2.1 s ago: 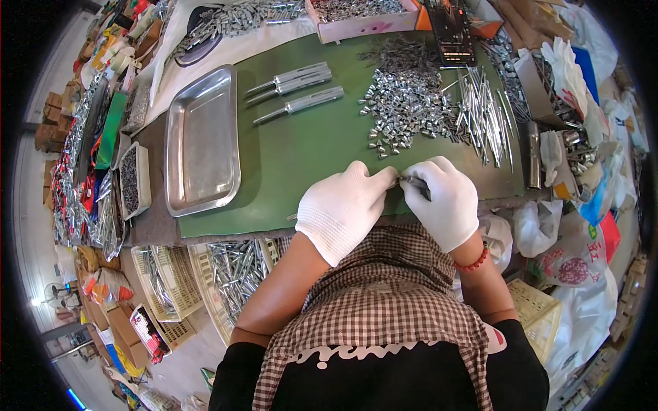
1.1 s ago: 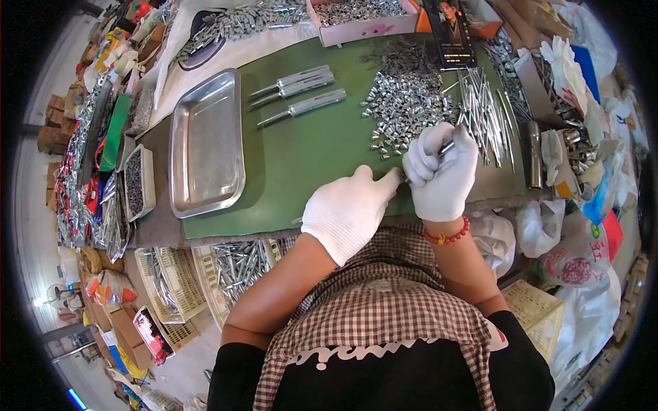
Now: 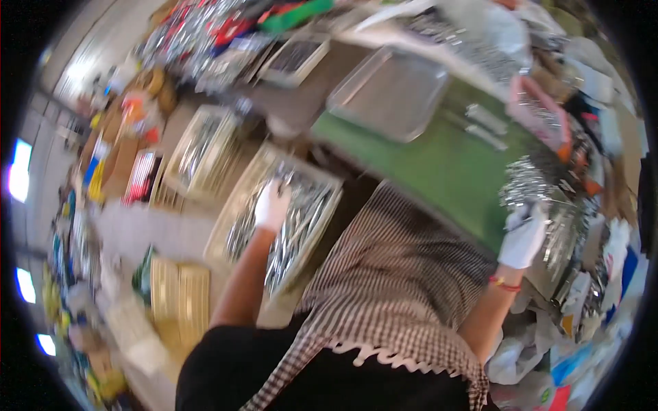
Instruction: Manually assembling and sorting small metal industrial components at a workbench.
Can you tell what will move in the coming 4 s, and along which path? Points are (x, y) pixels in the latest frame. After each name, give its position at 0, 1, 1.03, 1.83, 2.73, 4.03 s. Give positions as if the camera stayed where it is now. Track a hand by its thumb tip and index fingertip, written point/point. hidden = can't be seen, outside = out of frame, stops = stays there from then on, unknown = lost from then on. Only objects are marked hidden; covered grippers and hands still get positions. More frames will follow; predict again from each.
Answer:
left hand: (289, 191)/(284, 190) (255, 250)/(253, 248) (258, 254)/(256, 252) (266, 232)/(263, 245) (314, 225)/(309, 223) (253, 213)/(251, 208)
right hand: (538, 204)/(528, 202) (531, 214)/(525, 204) (531, 215)/(526, 205) (533, 222)/(529, 212) (532, 224)/(528, 214) (531, 228)/(528, 219)

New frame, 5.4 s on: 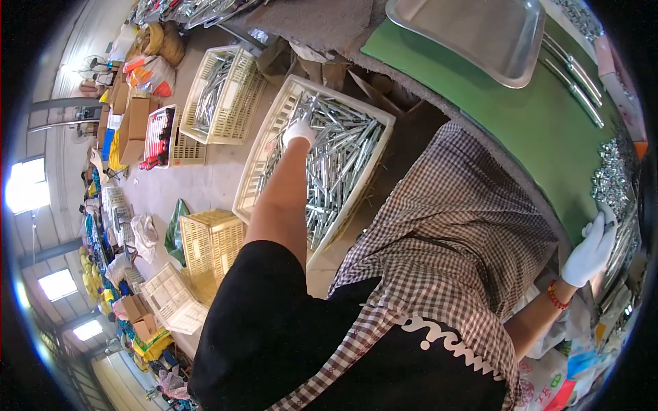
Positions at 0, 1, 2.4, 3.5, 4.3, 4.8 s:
left hand: (315, 132)/(304, 127) (311, 149)/(305, 147) (325, 118)/(328, 111) (311, 108)/(311, 108) (293, 124)/(288, 114) (305, 126)/(297, 128)
right hand: (601, 217)/(600, 202) (600, 216)/(599, 202) (600, 220)/(599, 207) (581, 214)/(584, 208) (593, 209)/(593, 200) (592, 210)/(592, 203)

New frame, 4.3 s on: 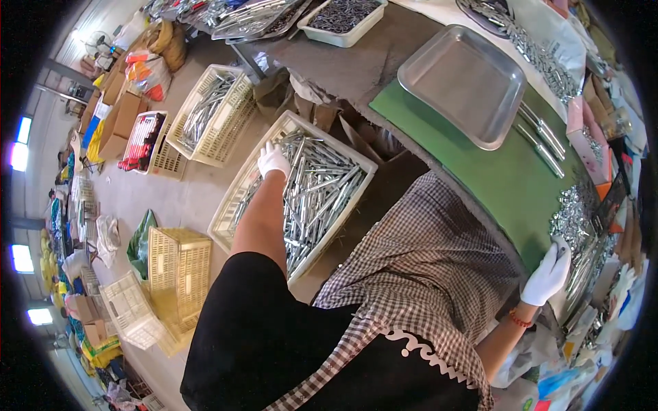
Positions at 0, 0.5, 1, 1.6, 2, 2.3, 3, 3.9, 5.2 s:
left hand: (280, 158)/(276, 147) (290, 162)/(280, 162) (259, 171)/(261, 178) (259, 244)/(263, 244) (265, 243)/(260, 236) (266, 244)/(262, 239) (262, 209)/(259, 203) (288, 251)/(289, 242) (281, 270)/(281, 265)
right hand: (556, 247)/(556, 240) (554, 248)/(554, 242) (559, 244)/(562, 237) (562, 234)/(562, 226) stops

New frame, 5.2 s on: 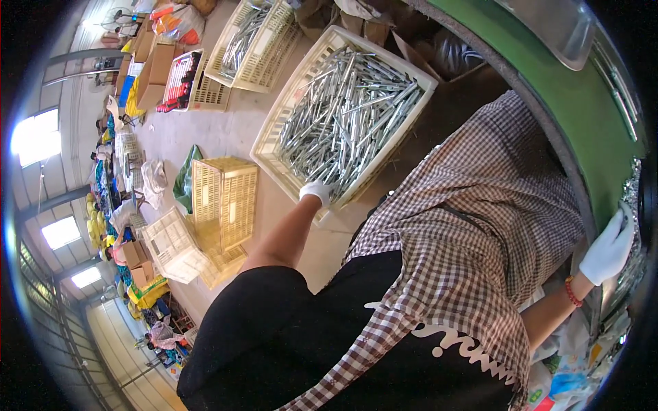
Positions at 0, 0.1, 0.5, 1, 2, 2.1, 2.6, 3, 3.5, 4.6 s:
metal rod with thick cylindrical handle: (620, 104) (620, 104) (620, 104) (620, 104) (613, 195) (612, 199) (605, 200) (603, 201) (603, 200) (599, 198)
short metal tube tool: hidden hidden hidden (601, 216) (619, 242) (615, 242) (612, 244) (612, 245) (613, 241) (607, 237)
left hand: (325, 197)/(326, 192) (328, 197)/(327, 193) (331, 184)/(329, 181) (397, 138)/(396, 137) (600, 214)/(614, 207) (601, 217)/(619, 208) (601, 216)/(612, 222) (598, 218)/(609, 216) (599, 215)/(610, 214) (595, 213)/(602, 210)
right hand: (621, 212)/(625, 202) (621, 208)/(624, 198) (618, 208)/(621, 198) (600, 214)/(607, 207) (619, 240)/(613, 218) (615, 240)/(610, 223) (609, 238)/(607, 235) (607, 235)/(607, 233) (609, 235)/(607, 232) (604, 229)/(611, 228)

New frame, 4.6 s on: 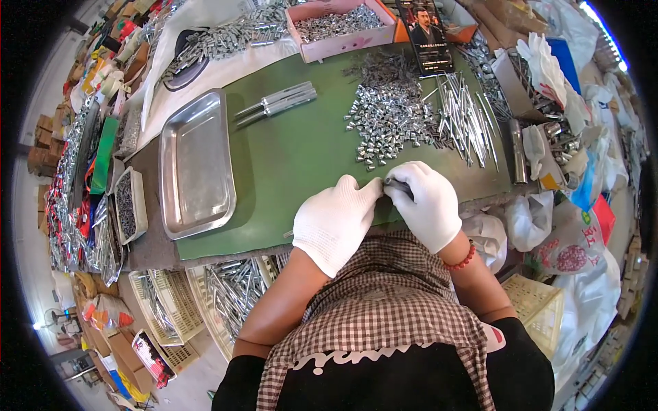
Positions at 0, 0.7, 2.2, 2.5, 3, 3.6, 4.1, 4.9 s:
short metal tube tool: (400, 187) (404, 185) (417, 160) (419, 160) (409, 197) (405, 196) (401, 195) (436, 160)
left hand: (367, 202)/(372, 188) (366, 200)/(372, 187) (372, 207)/(380, 194) (373, 206)/(380, 193) (376, 208)/(381, 193) (378, 209)/(378, 201) (379, 209)/(373, 205) (378, 208)/(385, 191)
right hand: (391, 189)/(392, 181) (395, 183)/(395, 176) (414, 164)/(416, 155) (420, 166)/(421, 160) (405, 199)/(401, 190) (402, 195)/(398, 186) (401, 193)/(397, 183) (450, 136)/(419, 171)

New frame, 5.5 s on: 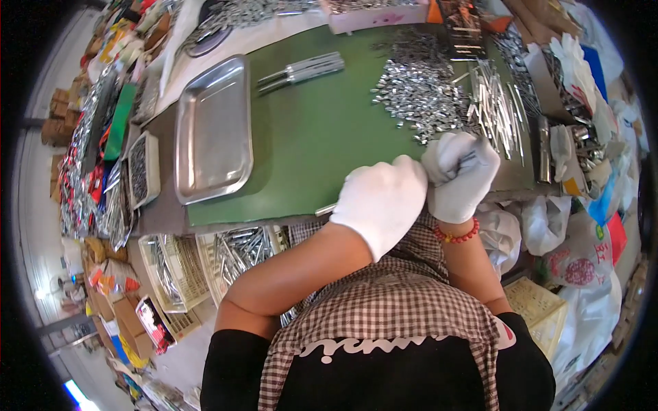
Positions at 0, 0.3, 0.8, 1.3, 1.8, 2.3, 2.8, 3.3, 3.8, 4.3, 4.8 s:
metal rod with thick cylindrical handle: (375, 192) (365, 177) hidden hidden hidden hidden hidden hidden hidden hidden hidden
metal rod with thick cylindrical handle: (302, 75) (302, 75) (302, 75) (306, 74) (347, 118) (375, 160) (364, 171) (363, 174) (360, 172) (362, 171) (367, 174)
short metal tube tool: (466, 161) (463, 141) (463, 165) (438, 148) (454, 146) (450, 148) (445, 151) hidden hidden hidden (433, 159)
left hand: (404, 186)/(400, 182) (392, 176)/(381, 173) (253, 241)/(248, 227) (322, 81)/(312, 66) (362, 121)/(360, 109) (397, 174)/(400, 149) (382, 171)/(397, 152) (380, 175)/(401, 158) (381, 173)/(400, 157) (381, 172)/(398, 154) (385, 173)/(397, 152)
right hand: (487, 132)/(454, 173) (485, 120)/(453, 152) (479, 142)/(454, 169) (429, 152)/(418, 144) (449, 145)/(429, 131) (439, 148)/(421, 145) (435, 149)/(431, 140) (444, 36)/(481, 30) (440, 33)/(481, 19) (444, 32)/(482, 16) (415, 166)/(418, 154)

